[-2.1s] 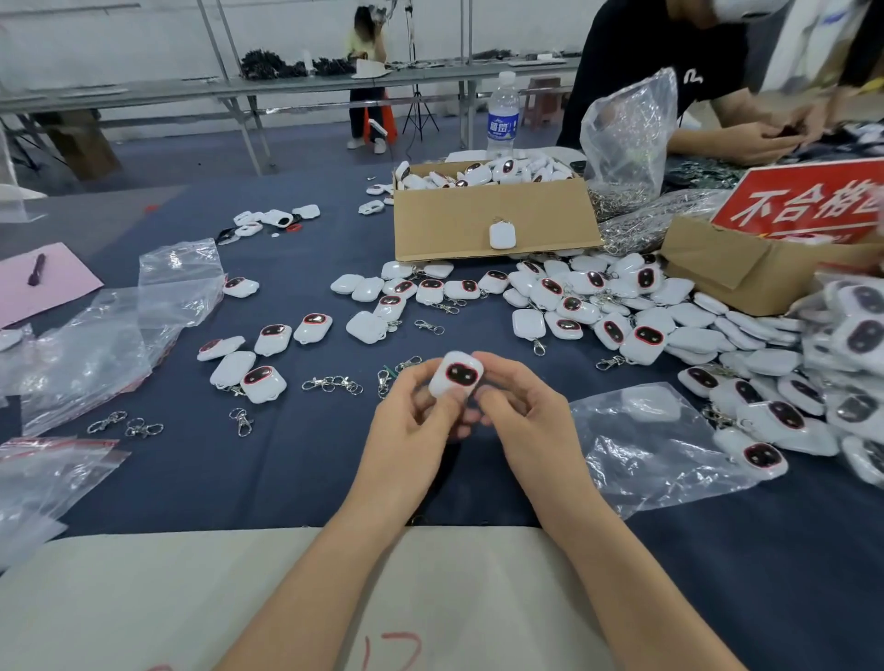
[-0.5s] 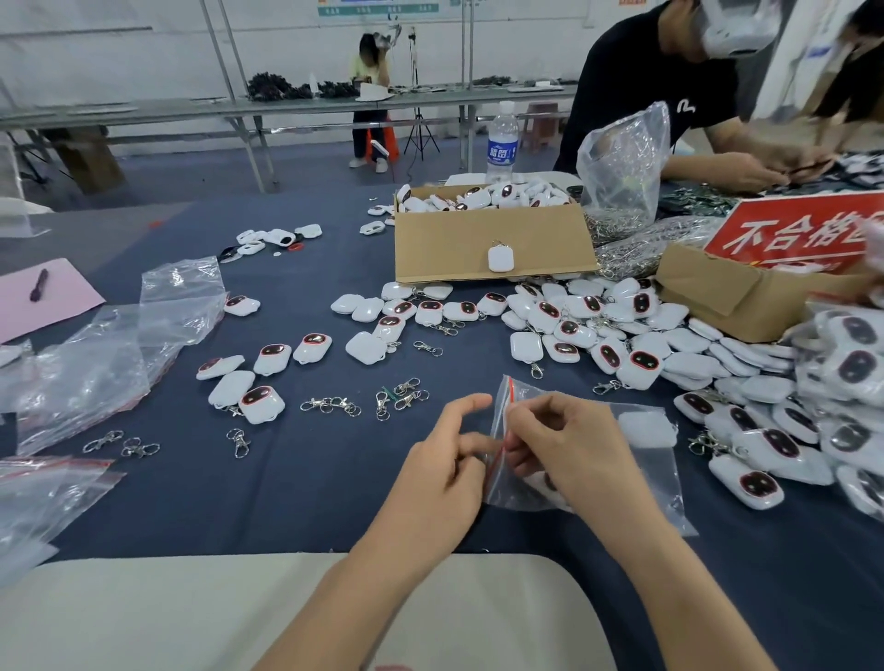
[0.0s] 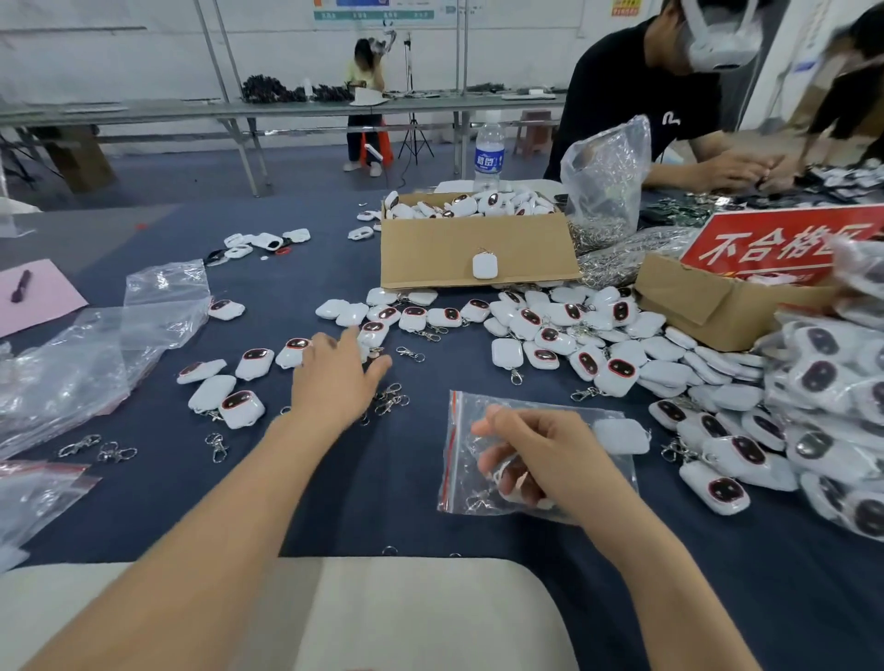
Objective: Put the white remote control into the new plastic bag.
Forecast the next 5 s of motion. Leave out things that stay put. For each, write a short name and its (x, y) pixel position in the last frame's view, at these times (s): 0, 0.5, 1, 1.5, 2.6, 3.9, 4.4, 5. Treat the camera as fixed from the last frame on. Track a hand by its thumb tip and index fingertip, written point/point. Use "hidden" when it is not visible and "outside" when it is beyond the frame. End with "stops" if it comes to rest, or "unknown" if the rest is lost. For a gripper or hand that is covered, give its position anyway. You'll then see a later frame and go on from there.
white keychain remote: (352, 351) (325, 357) (315, 366) (304, 376) stops
white keychain remote: (372, 333) (372, 333) (376, 335) (415, 384) (438, 418) (422, 430) (411, 407) (453, 441)
left hand: (382, 357)/(353, 336) (306, 343)/(315, 342) (367, 325)/(353, 341) (414, 381)/(411, 364) (437, 418)/(445, 397) (431, 433)/(425, 426) (403, 400)/(417, 386) (438, 422)/(437, 427)
right hand: (485, 405)/(470, 435) (501, 391)/(477, 398) (504, 397)/(479, 400) (496, 378)/(478, 372) (448, 408)/(443, 409) (427, 437)/(428, 423) (498, 380)/(481, 366) (493, 421)/(466, 414)

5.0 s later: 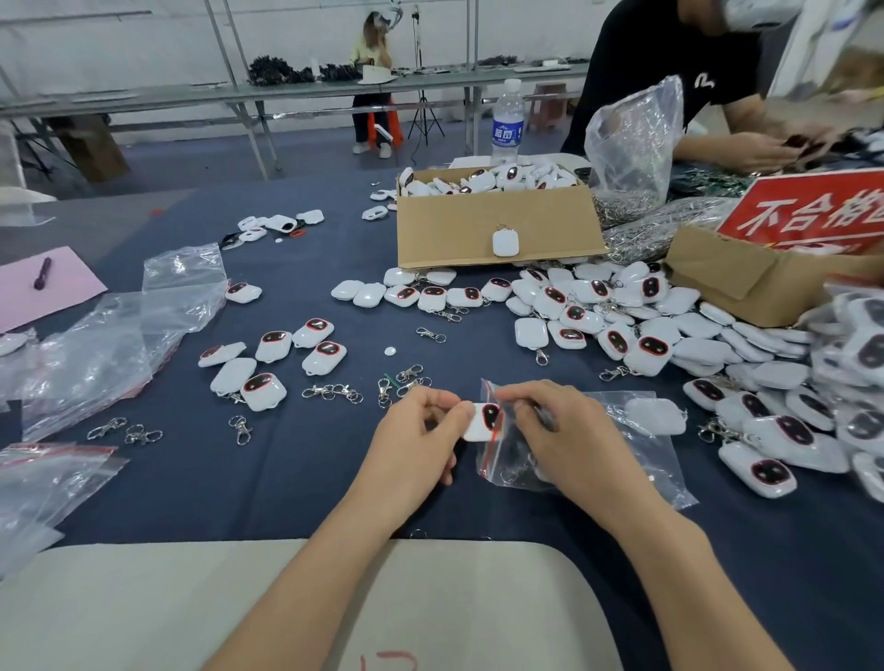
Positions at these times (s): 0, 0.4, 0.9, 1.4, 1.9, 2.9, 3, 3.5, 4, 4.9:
white keychain remote: (479, 422) (507, 427) (544, 433) stops
white keychain remote: (532, 332) (532, 332) (532, 332) (519, 339) (516, 385) (520, 385) (520, 385) (519, 384) (512, 391) (484, 414)
left hand: (463, 402)/(462, 408) (482, 447)/(500, 398) (515, 335)/(510, 308) (510, 330)/(513, 311) (512, 380)/(525, 371) (522, 393)/(531, 368) (522, 397)/(529, 369) (522, 395)/(525, 369) (515, 399)/(517, 383) (479, 411)/(496, 403)
right hand: (521, 401)/(492, 395) (511, 406)/(483, 396) (537, 388)/(515, 379) (560, 361)/(557, 344) (530, 381)/(516, 364) (534, 370)/(521, 372) (535, 370)/(522, 370) (523, 386)/(519, 367) (514, 399)/(514, 377) (538, 382)/(527, 359)

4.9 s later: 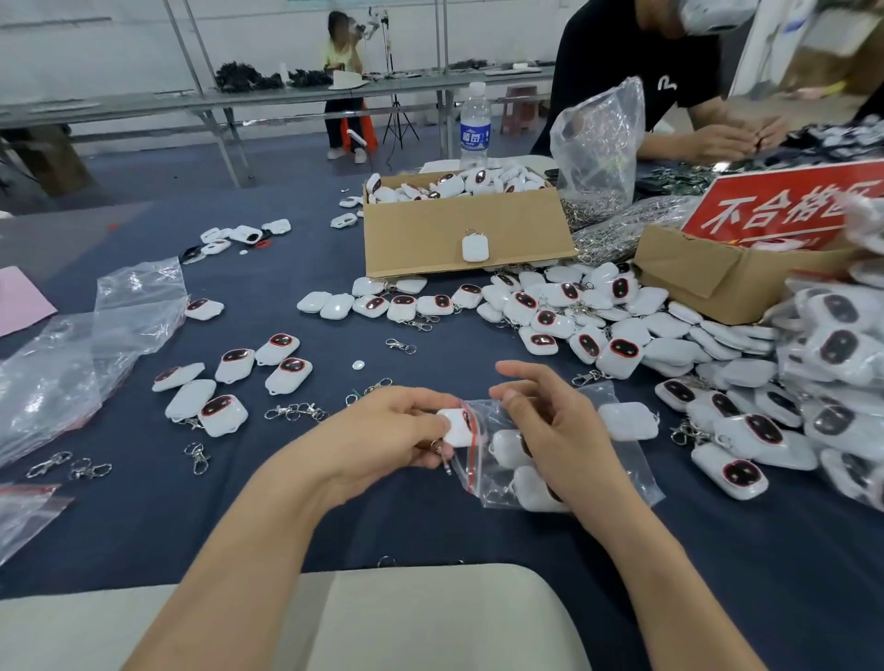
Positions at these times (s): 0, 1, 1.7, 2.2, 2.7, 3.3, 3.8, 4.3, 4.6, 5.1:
clear zip bag with red seal: (552, 450) (548, 436) (537, 440) stops
white keychain remote: (454, 427) hidden (500, 403) stops
white keychain remote: hidden hidden hidden (511, 303) (473, 389) (476, 396) stops
left hand: (449, 425)/(466, 415) (435, 400)/(456, 367) (524, 325)/(504, 308) (508, 313)/(493, 303) (475, 391)/(483, 382) (469, 385)/(486, 392) (472, 390)/(488, 390) (484, 399)/(491, 375) (483, 398)/(497, 375) (490, 404)/(487, 386)
right hand: (508, 391)/(495, 369) (500, 397)/(466, 369) (551, 377)/(535, 359) (550, 380)/(526, 362) (493, 374)/(472, 369) (489, 375)/(461, 367) (491, 377)/(470, 371) (492, 380)/(469, 378) (492, 386)/(471, 379) (485, 402)/(473, 376)

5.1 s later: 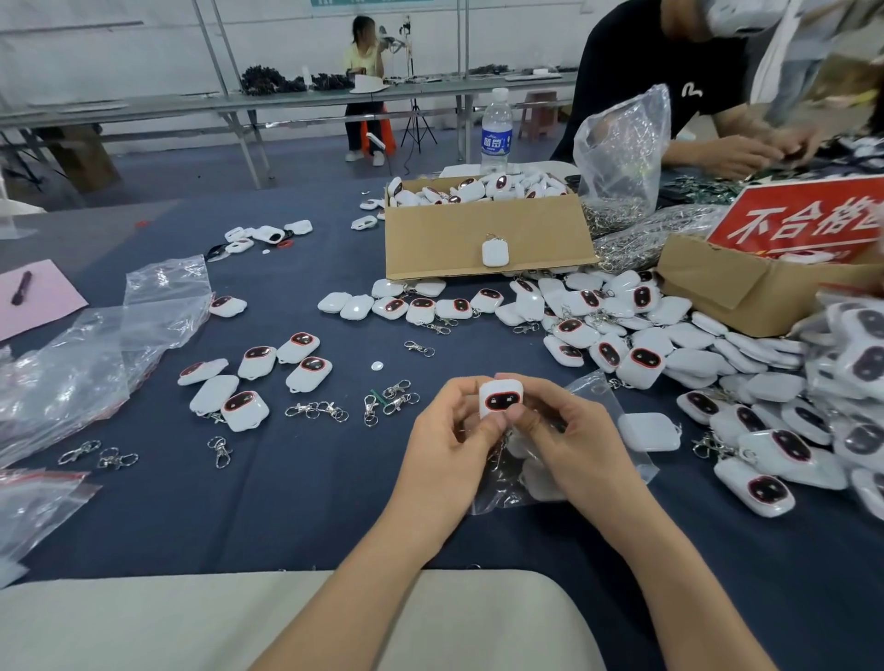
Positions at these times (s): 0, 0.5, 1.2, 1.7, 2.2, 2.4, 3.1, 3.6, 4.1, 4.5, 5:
white keychain remote: (501, 401) (471, 384) (448, 441) (475, 437) (487, 436) (495, 441) (547, 436) (540, 439) stops
white keychain remote: hidden hidden hidden hidden hidden hidden hidden hidden hidden (442, 369) (471, 398)
left hand: (510, 409)/(508, 391) (476, 390)/(474, 357) (450, 433)/(452, 435) (459, 417)/(460, 416) (520, 436)/(491, 406) (476, 421)/(482, 412) (492, 429)/(511, 419) (481, 332)/(484, 316) (517, 299)/(499, 295) (452, 383)/(462, 383) (466, 390)/(489, 388)
right hand: (505, 408)/(494, 381) (537, 377)/(515, 359) (542, 376)/(510, 369) (553, 370)/(514, 366) (568, 363)/(527, 362) (586, 355)/(540, 356) (588, 351)/(547, 353) (604, 350)/(570, 343) (597, 358)/(566, 350) (543, 371)/(516, 357) (483, 395)/(481, 375)

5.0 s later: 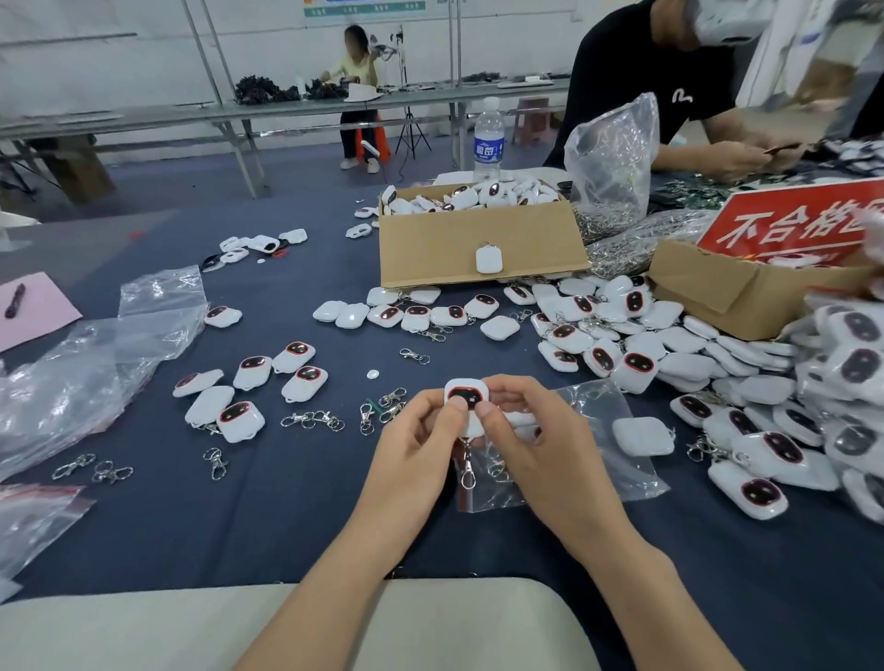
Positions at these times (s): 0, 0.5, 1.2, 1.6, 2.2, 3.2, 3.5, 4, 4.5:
clear zip bag with red seal: (555, 448) (555, 448) (555, 448) (555, 448) (555, 448) (538, 449) stops
white keychain remote: (466, 405) (469, 411) (480, 410) (477, 409) (477, 408) (456, 446) (483, 455) (506, 475) (553, 467)
left hand: (461, 398)/(483, 396) (468, 404)/(476, 418) (477, 410)/(491, 404) (485, 422)/(489, 397) (482, 419)/(485, 399) (451, 432)/(457, 431) (491, 433)/(484, 447) (481, 447)/(480, 460) (491, 453)/(500, 446)
right hand: (478, 403)/(475, 383) (483, 404)/(477, 397) (495, 397)/(489, 389) (490, 398)/(486, 393) (484, 410)/(483, 394) (594, 366)/(566, 356) stops

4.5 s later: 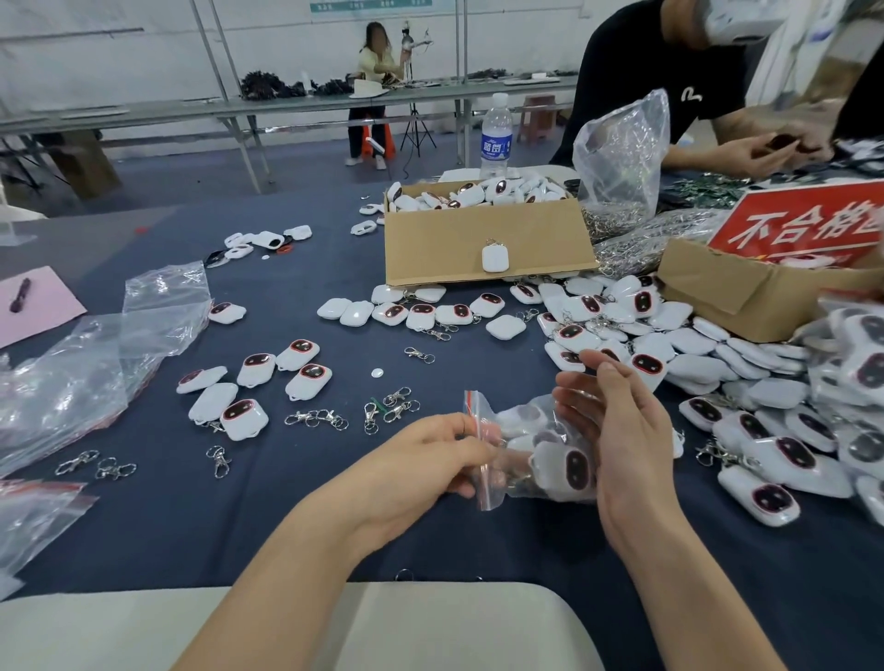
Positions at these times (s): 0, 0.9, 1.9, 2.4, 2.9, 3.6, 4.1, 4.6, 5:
white keychain remote: (564, 356) (564, 356) (564, 356) (568, 355) (497, 355) (458, 355) (480, 369) (521, 382) (525, 382)
left hand: (497, 454)/(507, 448) (492, 439)/(500, 457) (574, 337)/(567, 320) (589, 365)/(566, 320) (502, 340)/(495, 318) (448, 342)/(463, 342) (468, 356)/(479, 355) (514, 378)/(518, 369) (520, 377)/(522, 366)
right hand: (603, 367)/(575, 359) (617, 362)/(585, 356) (636, 373)/(619, 357) (637, 376)/(618, 357) (584, 357)/(556, 346) (641, 335)/(592, 323) (626, 342)/(586, 333) (539, 367)/(516, 361) (542, 365)/(527, 362)

